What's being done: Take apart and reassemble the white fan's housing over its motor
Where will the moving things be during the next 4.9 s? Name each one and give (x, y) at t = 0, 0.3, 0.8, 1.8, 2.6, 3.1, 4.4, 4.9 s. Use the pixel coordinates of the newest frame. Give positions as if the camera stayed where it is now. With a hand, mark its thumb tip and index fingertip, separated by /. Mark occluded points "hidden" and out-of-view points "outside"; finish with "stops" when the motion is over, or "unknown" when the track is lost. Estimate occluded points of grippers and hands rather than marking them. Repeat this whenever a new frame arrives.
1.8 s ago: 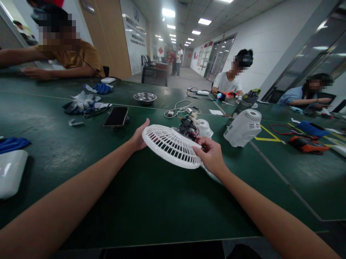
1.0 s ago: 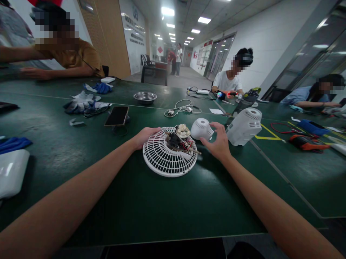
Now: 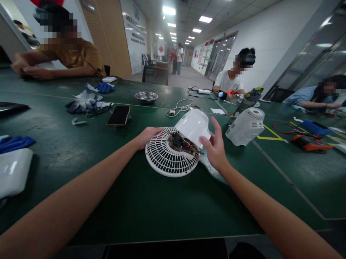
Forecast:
white fan grille with motor: (172, 152) (173, 154) (173, 157) (175, 161) (178, 158) (180, 161) (179, 149) (179, 149)
white vented motor cover: (193, 127) (187, 132) (186, 135) (187, 138) (188, 140) (186, 139) (192, 132) (192, 132)
left hand: (164, 129)/(166, 132) (164, 129)/(167, 130) (169, 137)/(174, 133) (179, 150)/(180, 136) (176, 144)/(180, 128) (180, 157)/(183, 122) (163, 129)/(163, 127) (160, 132)/(163, 137)
right hand: (200, 137)/(211, 118) (190, 147)/(202, 120) (191, 147)/(196, 122) (187, 152)/(195, 123) (192, 153)/(198, 122) (192, 158)/(193, 127) (207, 141)/(206, 121) (194, 149)/(203, 123)

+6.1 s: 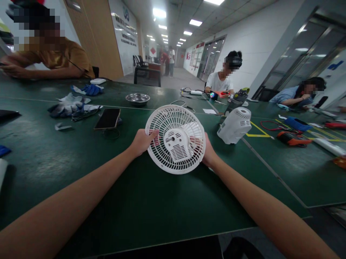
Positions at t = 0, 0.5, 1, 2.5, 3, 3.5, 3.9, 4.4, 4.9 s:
white fan grille with motor: (175, 140) (169, 136) (169, 137) (170, 137) stops
white vented motor cover: (193, 135) (209, 132) (211, 133) hidden hidden hidden hidden hidden hidden
white vented motor cover: hidden hidden hidden hidden (246, 113) (217, 114) (203, 129) (202, 130) (195, 128)
right hand: (192, 136)/(197, 128) (208, 138)/(215, 125) (226, 131)/(245, 124) unknown

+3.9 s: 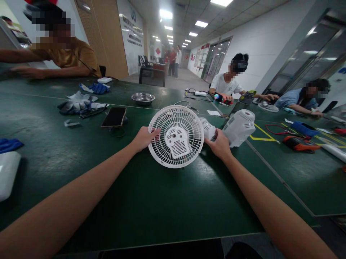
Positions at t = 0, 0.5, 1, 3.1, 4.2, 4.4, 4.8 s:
white fan grille with motor: (176, 137) (176, 137) (176, 137) (174, 143) (172, 153) stops
white vented motor cover: (208, 130) (207, 131) (203, 130) (203, 130) (203, 130) (200, 131) (199, 129)
left hand: (161, 130)/(161, 134) (161, 129)/(161, 133) (161, 129)/(161, 133) (147, 117)/(160, 132) (161, 130)/(161, 135) stops
right hand: (203, 137)/(212, 129) (205, 138)/(210, 133) (191, 142)/(191, 149) (193, 147)/(202, 141) (204, 138)/(210, 123) (202, 140)/(208, 125) (213, 128)/(204, 130)

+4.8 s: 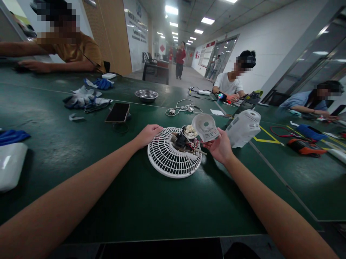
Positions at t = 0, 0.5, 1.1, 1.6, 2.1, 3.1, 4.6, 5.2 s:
white fan grille with motor: (175, 152) (173, 155) (173, 155) (173, 155) (175, 162) (175, 166) (176, 160) (175, 152)
white vented motor cover: (205, 127) (186, 134) (188, 136) (190, 136) (190, 138) (188, 142) (185, 141) (189, 136)
left hand: (165, 128)/(165, 132) (164, 128)/(165, 132) (165, 128)/(165, 132) (165, 132)/(170, 128) (178, 151)/(180, 136) (176, 155)/(177, 135) (172, 151)/(172, 120) (161, 129)/(159, 139)
right hand: (217, 127)/(207, 130) (190, 151)/(199, 126) (192, 150)/(198, 126) (190, 152)/(198, 125) (190, 156)/(195, 128) (191, 160)/(195, 134) (194, 159)/(193, 130) (194, 153)/(199, 125)

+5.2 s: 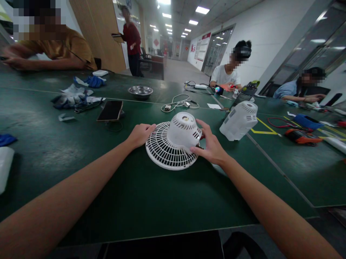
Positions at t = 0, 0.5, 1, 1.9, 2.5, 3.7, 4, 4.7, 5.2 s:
white fan grille with motor: (171, 148) (177, 134) (182, 130) (179, 134) stops
white vented motor cover: (184, 131) (198, 119) (200, 130) (216, 128) (215, 129) hidden hidden hidden hidden
white motor cover with QR sticker: hidden hidden hidden hidden hidden hidden (253, 107) (236, 106) (211, 125)
left hand: (156, 124)/(155, 136) (149, 117)/(158, 120) (162, 127)/(164, 126) (164, 133)/(165, 131) stops
right hand: (190, 148)/(195, 119) (198, 133)/(207, 117) (198, 132)/(188, 136) (214, 129)/(220, 120) (225, 128)/(241, 123) (235, 123)/(253, 119) (241, 118)/(264, 113) (228, 120)/(251, 108) (203, 133)/(212, 124)

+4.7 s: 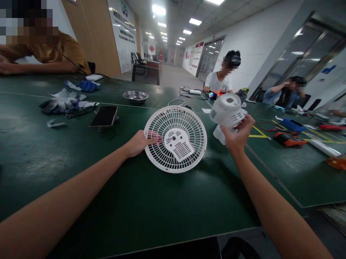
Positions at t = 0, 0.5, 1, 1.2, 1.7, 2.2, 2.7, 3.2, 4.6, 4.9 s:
white fan grille with motor: (175, 139) (175, 138) (173, 137) (171, 135) (177, 130) (164, 149) (166, 149) (167, 149) (166, 156) (166, 162)
white motor cover with QR sticker: (228, 112) (206, 129) (202, 131) (202, 131) (202, 131) (202, 131) (202, 131) (198, 127) (175, 135) (175, 138)
left hand: (160, 138)/(162, 137) (160, 139)/(161, 136) (157, 135)/(153, 126) (157, 135)/(154, 127) (143, 119)/(152, 124) (151, 129)/(155, 131) (152, 130)/(154, 128) (153, 130)/(153, 127) (159, 144)/(166, 129) (168, 153)/(170, 137)
right hand: (221, 125)/(242, 113) (198, 138)/(207, 128) (187, 140)/(186, 146) (187, 139)/(178, 143) (189, 141)/(194, 137) (180, 155)/(187, 145) (196, 137)/(201, 128) (207, 128)/(205, 127) (183, 148)/(187, 125) (182, 154)/(185, 127)

